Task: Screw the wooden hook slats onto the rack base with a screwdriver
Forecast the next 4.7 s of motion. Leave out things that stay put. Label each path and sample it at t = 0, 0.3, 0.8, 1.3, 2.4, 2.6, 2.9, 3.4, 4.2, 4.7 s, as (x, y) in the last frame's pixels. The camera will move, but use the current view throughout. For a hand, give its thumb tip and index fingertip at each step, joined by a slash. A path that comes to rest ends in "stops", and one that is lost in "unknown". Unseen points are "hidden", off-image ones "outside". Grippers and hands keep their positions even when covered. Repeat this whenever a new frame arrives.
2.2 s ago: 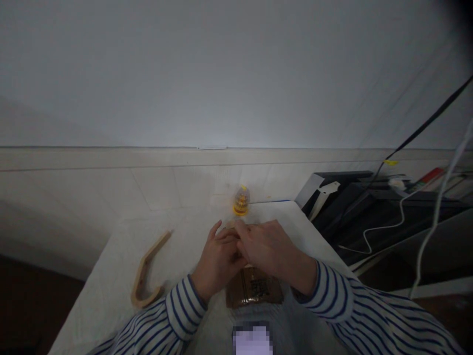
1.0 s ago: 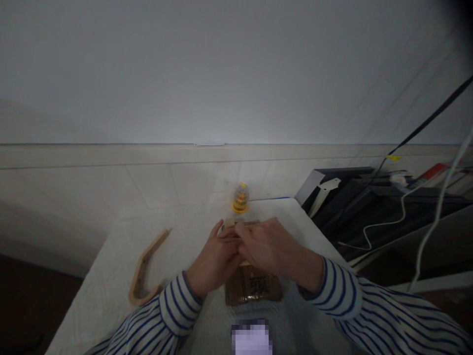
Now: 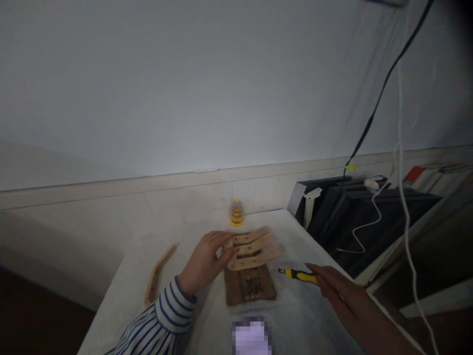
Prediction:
brown rack base with three wooden hooks: (249, 268) (250, 268) (250, 268) (251, 267) (239, 267) (235, 274) (235, 275) stops
curved wooden hook slat: (156, 270) (156, 270) (156, 270) (156, 270) (156, 270) (156, 270) (156, 270) (155, 281) (162, 273) (188, 265)
yellow and black screwdriver: (302, 276) (303, 290) (302, 297) stops
left hand: (236, 249)/(237, 236) (228, 263)/(228, 253) (230, 273)/(229, 258) (230, 271)/(231, 262) (215, 268)/(215, 258) (215, 282)/(215, 270) (202, 288)/(203, 277) (151, 288)/(143, 298) (159, 287)/(159, 287) (188, 279)/(191, 287)
right hand: (318, 283)/(305, 267) (321, 307)/(310, 292) (303, 283)/(296, 272) (275, 245)/(270, 246) unknown

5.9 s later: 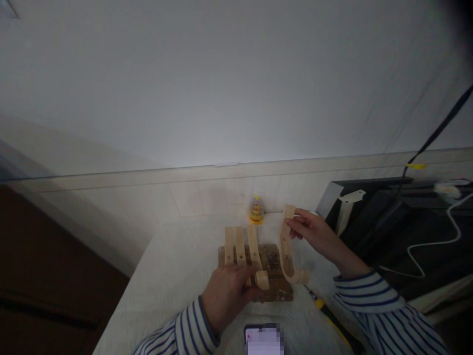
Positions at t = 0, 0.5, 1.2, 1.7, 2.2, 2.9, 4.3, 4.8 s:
curved wooden hook slat: (286, 250) (279, 249) (272, 249) (276, 248) (270, 249) (269, 253) (270, 255) (279, 256)
left hand: (259, 294)/(261, 271) (259, 289)/(258, 278) (263, 287)/(263, 287) (262, 289)/(263, 287) (281, 288)/(276, 278) (277, 276)/(281, 274) unknown
right hand: (286, 220)/(286, 224) (278, 224)/(275, 225) (272, 228)/(275, 232) (275, 225)/(275, 228) (269, 227)/(273, 233) (265, 235)/(272, 242) (267, 239)/(271, 243) (281, 239)/(275, 232)

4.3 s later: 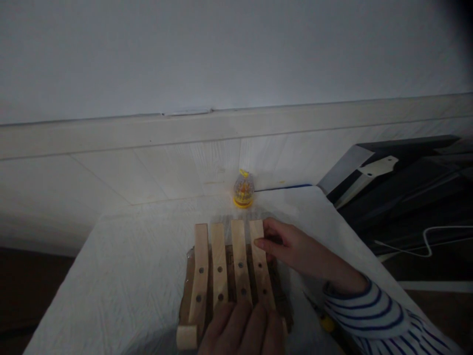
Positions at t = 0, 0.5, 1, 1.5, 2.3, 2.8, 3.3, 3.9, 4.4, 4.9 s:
brown rack base with three wooden hooks: hidden hidden (227, 279) (214, 273) stops
curved wooden hook slat: (261, 273) (277, 278) (264, 287) (242, 314) (219, 314) (216, 310) (222, 307) stops
right hand: (256, 241)/(262, 246) (279, 244)/(269, 228) (270, 253)/(265, 246) (262, 306)/(261, 293) (256, 317)/(249, 295) unknown

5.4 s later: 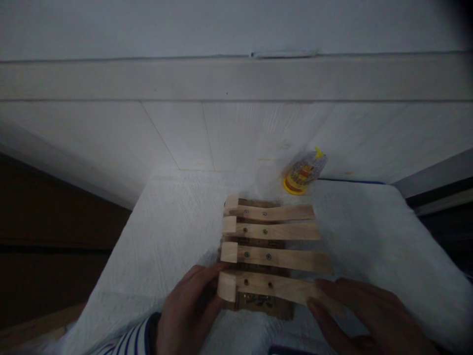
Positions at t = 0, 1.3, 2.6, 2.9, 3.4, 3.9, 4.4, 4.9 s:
left hand: (222, 290)/(228, 267) (220, 293)/(226, 267) (225, 297)/(223, 266) (224, 302)/(216, 268) (173, 314)/(181, 314) outside (159, 342)/(166, 312) (163, 331)/(178, 305)
right hand: (321, 303)/(314, 294) (321, 302)/(317, 290) (339, 313)/(330, 286) unknown

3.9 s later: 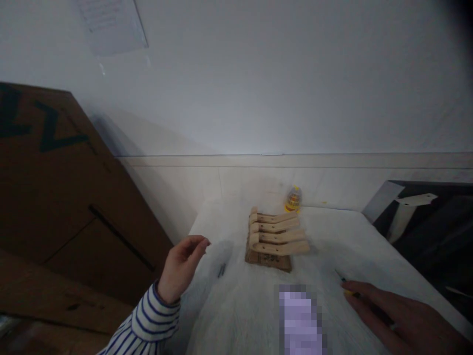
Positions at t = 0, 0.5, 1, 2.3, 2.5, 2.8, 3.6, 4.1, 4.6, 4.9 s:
small metal screw: (223, 270) (223, 270) (223, 268) (227, 267) (228, 270) (231, 274) (262, 271) (289, 248) (288, 237) (284, 233)
left hand: (207, 243)/(210, 246) (218, 278)/(218, 270) (219, 275)/(224, 268) (220, 274)/(224, 268) (223, 275)/(226, 270) (229, 278)/(233, 273) (260, 276)/(264, 277) (271, 271)/(274, 266) (275, 270)/(278, 256) (274, 271)/(278, 255)
right hand: (351, 306)/(340, 291) (306, 308)/(293, 298) (235, 270)/(233, 274) (234, 266)/(237, 267) (234, 267)/(236, 269) (236, 270)/(236, 272) (265, 276)/(262, 279) (293, 248)/(289, 249) (292, 235)/(288, 238) (288, 233)/(281, 234)

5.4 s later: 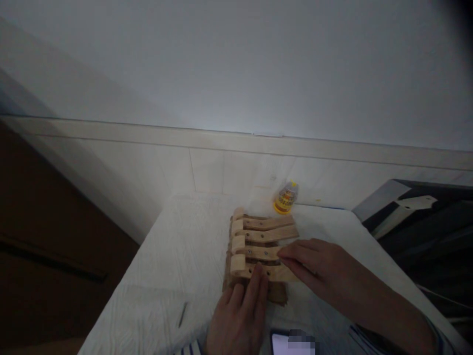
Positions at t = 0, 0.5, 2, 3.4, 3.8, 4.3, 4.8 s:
small metal screw: (279, 259) (279, 259) (271, 270) hidden hidden hidden hidden
left hand: (250, 304)/(266, 277) (257, 308)/(265, 280) stops
right hand: (285, 261)/(275, 262) (286, 263)/(276, 264) (281, 274)/(273, 279) (276, 275)/(271, 282) (277, 273)/(271, 282) (279, 280)/(268, 283) (278, 282)/(269, 285)

